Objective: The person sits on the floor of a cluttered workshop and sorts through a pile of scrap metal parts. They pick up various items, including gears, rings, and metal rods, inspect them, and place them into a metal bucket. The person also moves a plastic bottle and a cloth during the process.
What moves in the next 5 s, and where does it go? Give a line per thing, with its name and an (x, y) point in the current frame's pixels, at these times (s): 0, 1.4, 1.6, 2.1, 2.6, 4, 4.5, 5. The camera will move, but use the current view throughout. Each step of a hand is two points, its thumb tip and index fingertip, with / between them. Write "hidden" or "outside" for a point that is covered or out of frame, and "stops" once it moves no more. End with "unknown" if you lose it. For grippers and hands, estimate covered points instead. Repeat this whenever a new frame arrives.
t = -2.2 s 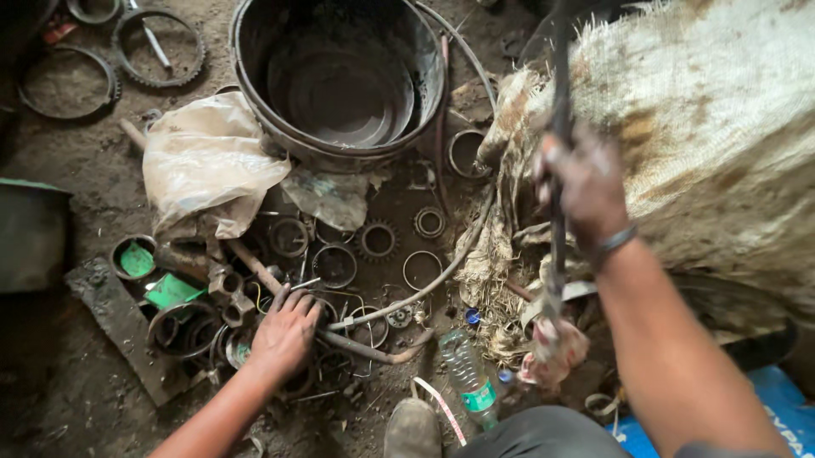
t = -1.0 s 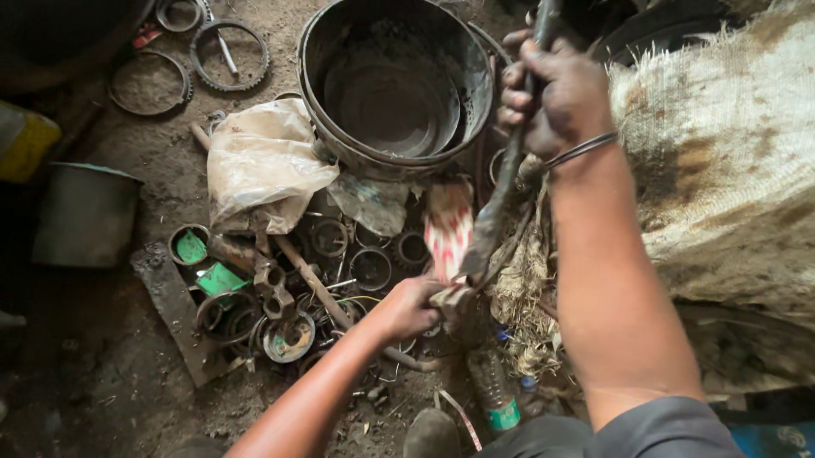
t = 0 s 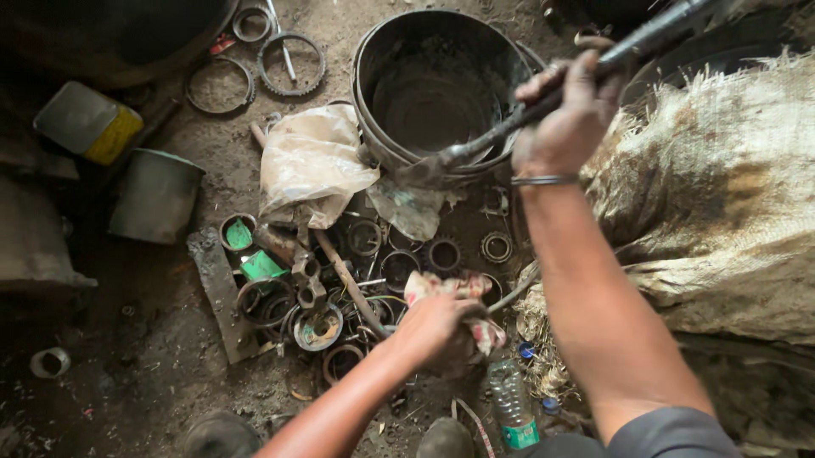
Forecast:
long dark flat metal strip: (560, 92) (349, 130) stops
red and white rag: (458, 309) (543, 386) stops
small clear plastic bag with label: (410, 206) (410, 206) (410, 206) (410, 206) (410, 206) (389, 257) (376, 317) (365, 337)
wide steel bearing race: (547, 185) (547, 185) (545, 184) (536, 134) (455, 119) stops
small roller bearing: (495, 247) (495, 247) (495, 247) (495, 247) (488, 248) (438, 146) stops
dark steel ring: (400, 268) (400, 268) (400, 268) (386, 272) (410, 220) (401, 243) stops
left hand: (459, 324)/(478, 311) (407, 300)/(413, 275) (393, 297)/(393, 281) (395, 298)/(394, 295) (418, 242)/(416, 235) (364, 273)/(354, 270) (339, 318)/(353, 314) (352, 341)/(350, 323)
right hand: (591, 53)/(584, 45) (516, 216)/(521, 213) (535, 212)/(535, 211) (552, 149)/(543, 142) (483, 264)/(493, 258) (500, 263)/(502, 257) (479, 289)/(483, 276) (454, 223)/(461, 201)

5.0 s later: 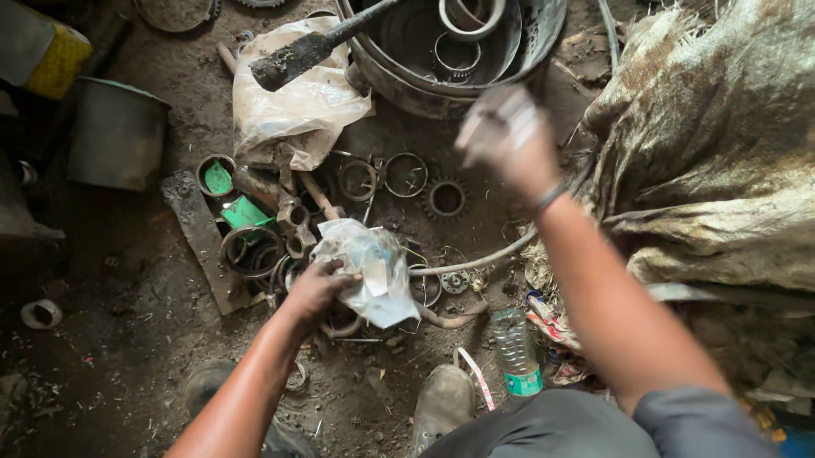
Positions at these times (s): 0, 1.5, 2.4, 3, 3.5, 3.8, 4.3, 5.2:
large beige plastic bag: (295, 99) (295, 99) (295, 99) (295, 99) (295, 99) (282, 59) (150, 87) (447, 73)
small clear plastic bag with label: (369, 271) outside stops
small toothed gear: (446, 198) (451, 202) outside stops
dark steel ring: (405, 174) (397, 201) (442, 34) stops
two-hole metal gasket: (506, 133) (506, 133) (504, 130) outside outside outside hidden hidden
left hand: (357, 276)/(354, 259) (408, 215)/(405, 215) (407, 185)/(397, 166) (374, 186)/(365, 179) (316, 132)/(281, 88) (232, 112)/(226, 101) (112, 119)/(129, 93) (425, 265)/(421, 240)
right hand: (469, 145)/(478, 118) (439, 204)/(458, 184) (490, 152)/(493, 142) (455, 76)/(470, 52) (472, 37)/(450, 60) (442, 79)/(418, 103) (376, 182)/(365, 187) (547, 122)/(526, 101)

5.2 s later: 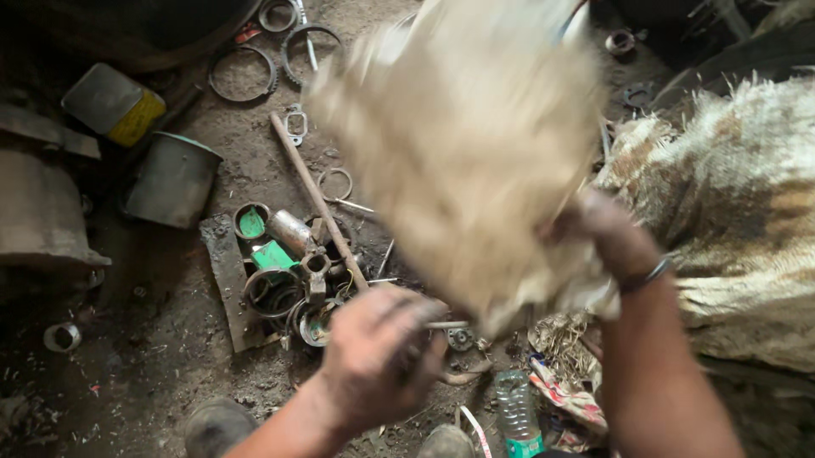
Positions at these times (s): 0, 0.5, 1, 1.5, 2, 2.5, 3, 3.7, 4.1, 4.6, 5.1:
long rusty bent pipe: (334, 229) (334, 229) (360, 227) (357, 160) (233, 193) (343, 78) hidden hidden hidden hidden hidden
long grey hose: (481, 308) (481, 308) (481, 308) (481, 308) (481, 308) (481, 308) (481, 308) (481, 308) (481, 308) (481, 308) (501, 283)
cast metal rocker arm: (316, 276) (316, 276) (316, 276) (316, 276) (316, 276) (316, 276) (307, 262) (376, 255) (478, 123) (473, 147) (473, 147)
left hand: (438, 329)/(435, 305) (321, 296)/(310, 268) (341, 311)/(319, 267) (341, 316)/(319, 268) (341, 316)/(316, 268) (336, 316)/(315, 269) (340, 293)/(314, 250) (365, 253)/(353, 234) (281, 277)/(278, 259) (250, 290)/(246, 272) (325, 332)/(329, 310)
right hand: (550, 207)/(533, 186) (426, 163)/(439, 157) (412, 292)/(419, 285) (415, 199)/(418, 208) (370, 243)/(381, 253) (366, 27)/(360, 53) (339, 143)/(345, 134) (375, 233)/(371, 247) (469, 149)/(457, 160) (401, 314)/(395, 297) (420, 293)/(418, 284)

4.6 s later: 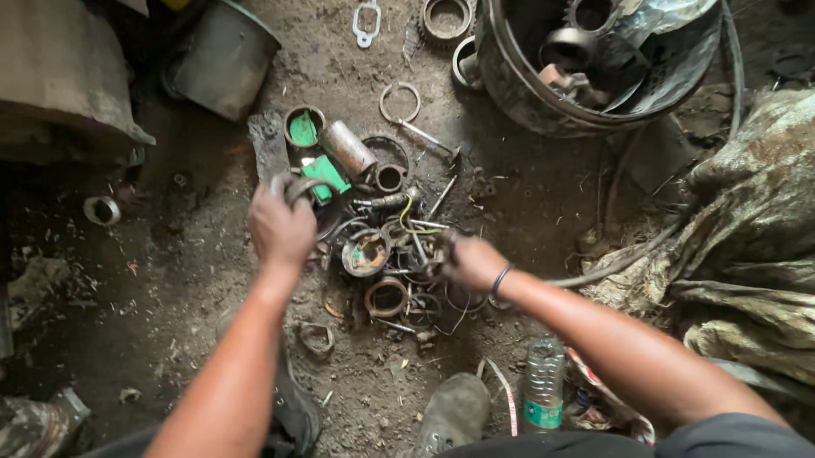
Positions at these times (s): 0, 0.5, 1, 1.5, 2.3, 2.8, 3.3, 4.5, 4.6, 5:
long grey hose: (637, 254) (600, 262) (599, 274) (700, 250) (704, 173) outside outside outside stops
dirty white woven sack: (739, 229) (739, 229) (739, 229) (739, 229) outside outside outside (734, 228) stops
rusty metal cylinder sleeve: (349, 149) (349, 149) (349, 149) (349, 149) (349, 149) (349, 149) (349, 149) (354, 146) (347, 141) (561, 27)
left hand: (298, 202)/(295, 181) (363, 261)/(370, 240) (354, 257)/(359, 232) (480, 243)/(479, 236) (483, 228)/(489, 219) (452, 207)/(455, 198) (369, 103)/(367, 88) (363, 160)/(341, 134) (373, 152)/(353, 135) (533, 38)/(515, 51)
right hand: (445, 260)/(440, 241) (474, 244)/(472, 235) (460, 242)/(488, 251) (477, 164)/(492, 133) (720, 122)/(739, 116) outside (793, 53)/outside (446, 211)/(444, 210) (447, 212)/(444, 208) (642, 31)/(649, 18)

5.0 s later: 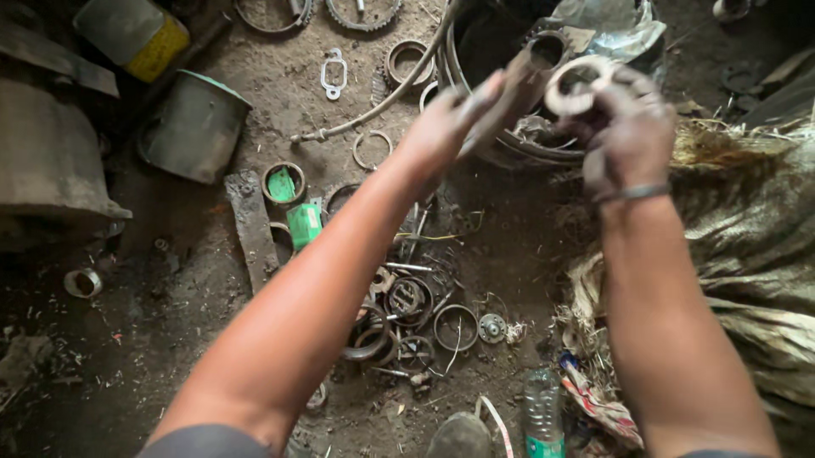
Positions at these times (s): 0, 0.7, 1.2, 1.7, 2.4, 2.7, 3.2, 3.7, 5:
rusty metal cylinder sleeve: (509, 95) (536, 122) (536, 122) (536, 122) hidden hidden hidden hidden hidden
round stained metal piston: (352, 303) (353, 301) (350, 314) (445, 234) hidden hidden hidden hidden hidden
rusty brown ring: (377, 351) (377, 351) (377, 351) (377, 351) (378, 349) (384, 360) (375, 347) (362, 326) hidden
narrow steel bearing ring: (456, 327) (456, 327) (456, 327) (456, 327) (456, 327) (456, 327) (473, 346) (461, 277) (596, 110)
left hand: (490, 97)/(478, 104) (360, 320)/(362, 310) (360, 325)/(362, 309) (448, 221)/(435, 222) (373, 348)/(376, 328) (374, 343)/(378, 332) (365, 334)/(370, 316) (368, 331)/(367, 321) (388, 294)/(386, 270)
right hand: (595, 85)/(601, 72) (425, 326)/(407, 303) (425, 316)/(422, 296) (490, 226)/(485, 224) (458, 321)/(455, 313) (462, 319)/(454, 306) (467, 327)/(465, 318) (466, 294)/(480, 285) (425, 298)/(428, 293)

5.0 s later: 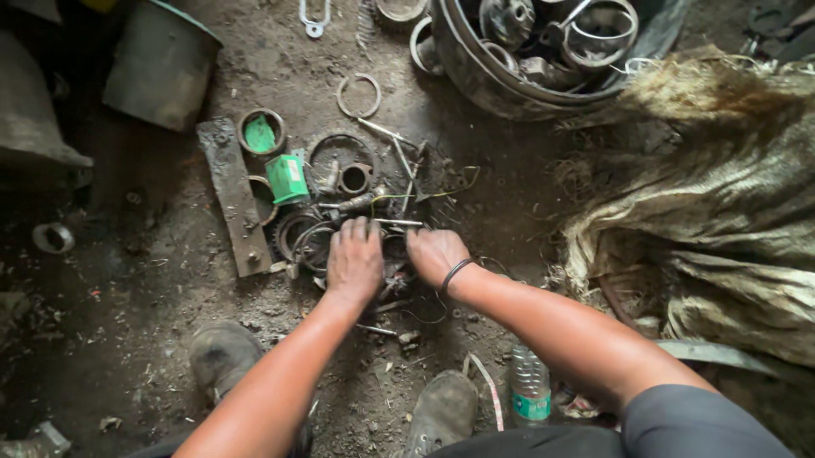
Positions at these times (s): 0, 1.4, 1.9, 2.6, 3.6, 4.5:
large steel bearing ring: (401, 251) (421, 268) (427, 235) (639, 23) (598, 34) (598, 34)
left hand: (376, 245)/(373, 220) (368, 224)/(367, 218) (376, 207)/(373, 195) (486, 90)/(457, 44) (395, 254)/(398, 246) (387, 279)/(382, 249)
right hand: (415, 248)/(418, 243) (434, 247)/(429, 235) (436, 252)/(438, 216) (587, 28)/outside (450, 204)/(457, 178) (448, 283)/(454, 231)

